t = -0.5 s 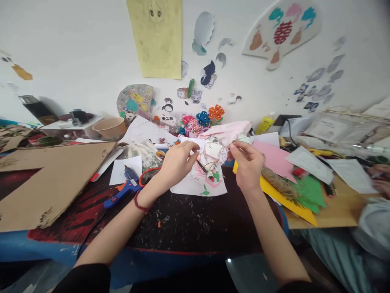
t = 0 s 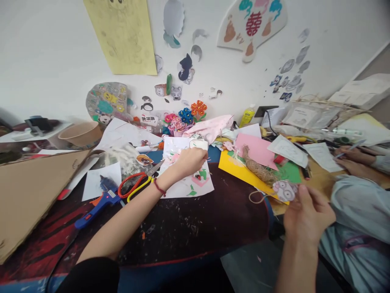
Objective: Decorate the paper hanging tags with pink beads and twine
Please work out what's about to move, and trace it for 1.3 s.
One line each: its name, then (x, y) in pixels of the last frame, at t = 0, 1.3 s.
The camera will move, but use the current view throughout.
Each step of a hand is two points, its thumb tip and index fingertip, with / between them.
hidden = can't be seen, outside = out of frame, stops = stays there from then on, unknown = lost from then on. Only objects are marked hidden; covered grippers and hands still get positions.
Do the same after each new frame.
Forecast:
cartoon paper tag with twine loop: (284, 191) (250, 199)
right hand: (299, 185)/(304, 186) (260, 193)/(260, 193)

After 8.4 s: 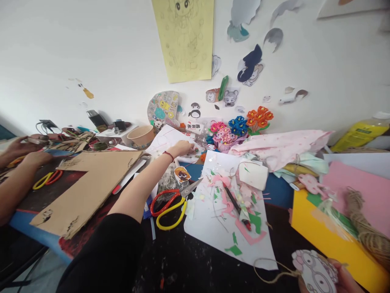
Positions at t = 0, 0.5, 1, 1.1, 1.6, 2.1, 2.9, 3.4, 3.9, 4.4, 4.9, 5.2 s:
cartoon paper tag with twine loop: hidden hidden (310, 268) (303, 260) (258, 228) (234, 215) (231, 220) (230, 226) (230, 228) (232, 233) (216, 228) (213, 226)
pink bead: hidden hidden hidden hidden (218, 207) (209, 200) (218, 206) (216, 203) (218, 208) (221, 213) (223, 206) (223, 205)
left hand: (191, 153)/(191, 149) (193, 152)/(192, 148) (186, 144)/(185, 138) (186, 141)/(185, 141) (227, 221)/(224, 206) (208, 210)/(212, 197) (215, 210)/(220, 201) (211, 203)/(223, 203) (213, 211)/(223, 206) (216, 214)/(226, 209) (217, 208)/(228, 202) (219, 206)/(225, 195)

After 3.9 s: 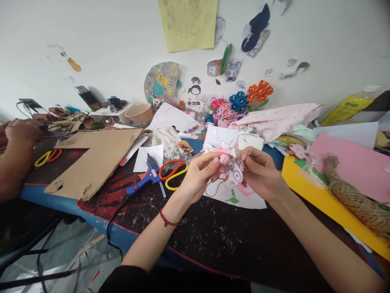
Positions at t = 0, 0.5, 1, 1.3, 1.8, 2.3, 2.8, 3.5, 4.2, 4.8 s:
cartoon paper tag with twine loop: (235, 173) (236, 176) (222, 176) (219, 176) (221, 175) (220, 177) (221, 175) (221, 180) (225, 176) (226, 175)
pink bead: (224, 160) (227, 162) (228, 158) (228, 157) (226, 157) hidden hidden (220, 174) (221, 172) hidden
left hand: (221, 160)/(228, 159) (223, 162)/(231, 160) (224, 157)/(233, 155) (225, 157)/(230, 151) (225, 162)/(227, 156) (225, 165)/(224, 165) (224, 160)/(222, 163) (228, 166)/(219, 167) (226, 165)/(226, 168) (224, 168)/(223, 165)
right hand: (246, 159)/(243, 161) (244, 162)/(241, 164) (232, 164)/(226, 161) (232, 163)/(228, 162) (231, 162)/(228, 162) (230, 163)/(228, 163) (226, 164)/(224, 163) (224, 169)/(225, 170) (226, 167)/(226, 168) (227, 165)/(223, 168)

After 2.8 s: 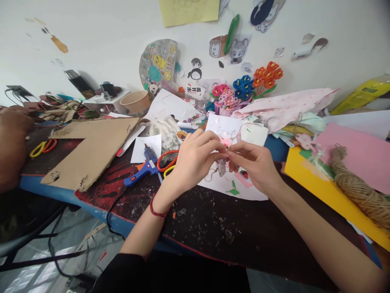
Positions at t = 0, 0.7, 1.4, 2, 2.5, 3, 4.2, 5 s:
cartoon paper tag with twine loop: (222, 167) (222, 172) (226, 167) (227, 166) (223, 167) (226, 170) stops
left hand: (226, 151)/(224, 154) (230, 157)/(220, 158) (228, 156)/(228, 159) (225, 159)/(224, 156) (224, 157)/(221, 158) (226, 158)/(226, 157) stops
right hand: (227, 155)/(226, 154) (225, 161)/(226, 162) (227, 158)/(228, 159) (229, 156)/(225, 159) (228, 158)/(221, 161) (229, 158)/(227, 163) stops

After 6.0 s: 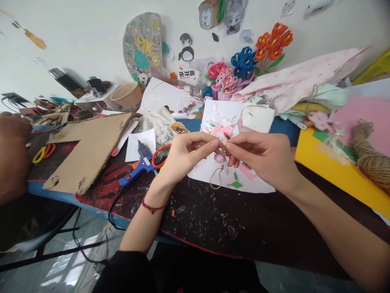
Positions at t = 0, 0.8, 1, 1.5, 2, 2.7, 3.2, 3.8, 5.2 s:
cartoon paper tag with twine loop: (225, 164) (226, 166) (228, 167) (229, 167) (227, 165) (224, 158) hidden hidden (232, 168)
pink bead: (219, 158) (219, 161) (220, 161) (221, 161) hidden hidden hidden (226, 161) (234, 153)
left hand: (222, 144)/(224, 150) (227, 152)/(221, 150) (228, 151)/(221, 151) (225, 153)/(221, 154) (224, 155)/(221, 161) (218, 154)/(221, 154) (220, 172)/(224, 165) (220, 183)/(227, 177) (226, 169)/(232, 162)
right hand: (227, 147)/(224, 152) (227, 150)/(225, 156) (227, 150)/(224, 155) (226, 148)/(225, 157) (224, 151)/(227, 156) (229, 155)/(227, 153) (231, 161)/(230, 159) (230, 171)/(231, 170) (241, 157)/(247, 166)

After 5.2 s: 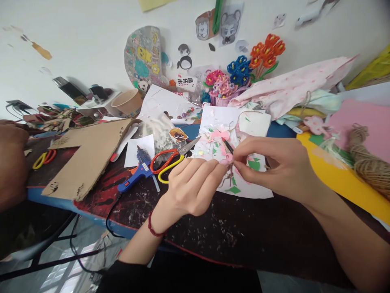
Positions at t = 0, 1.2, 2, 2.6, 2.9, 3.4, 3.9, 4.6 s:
cartoon paper tag with twine loop: (227, 174) (219, 169) (219, 162) (218, 157) (218, 155) hidden hidden hidden
pink bead: (229, 160) (223, 157) (223, 153) (226, 153) (224, 151) (220, 158) stops
left hand: (222, 175)/(227, 169) (224, 167)/(224, 153) (219, 163)/(225, 146) (214, 163)/(230, 148) (212, 158)/(216, 141) (211, 151)/(211, 139) (212, 144)/(232, 134) (228, 141)/(236, 136)
right hand: (236, 163)/(242, 172) (231, 163)/(228, 164) (230, 164)/(230, 166) (224, 157)/(220, 143) (225, 159)/(221, 149) (218, 167)/(220, 155) (219, 166)/(220, 153) (223, 161)/(220, 149)

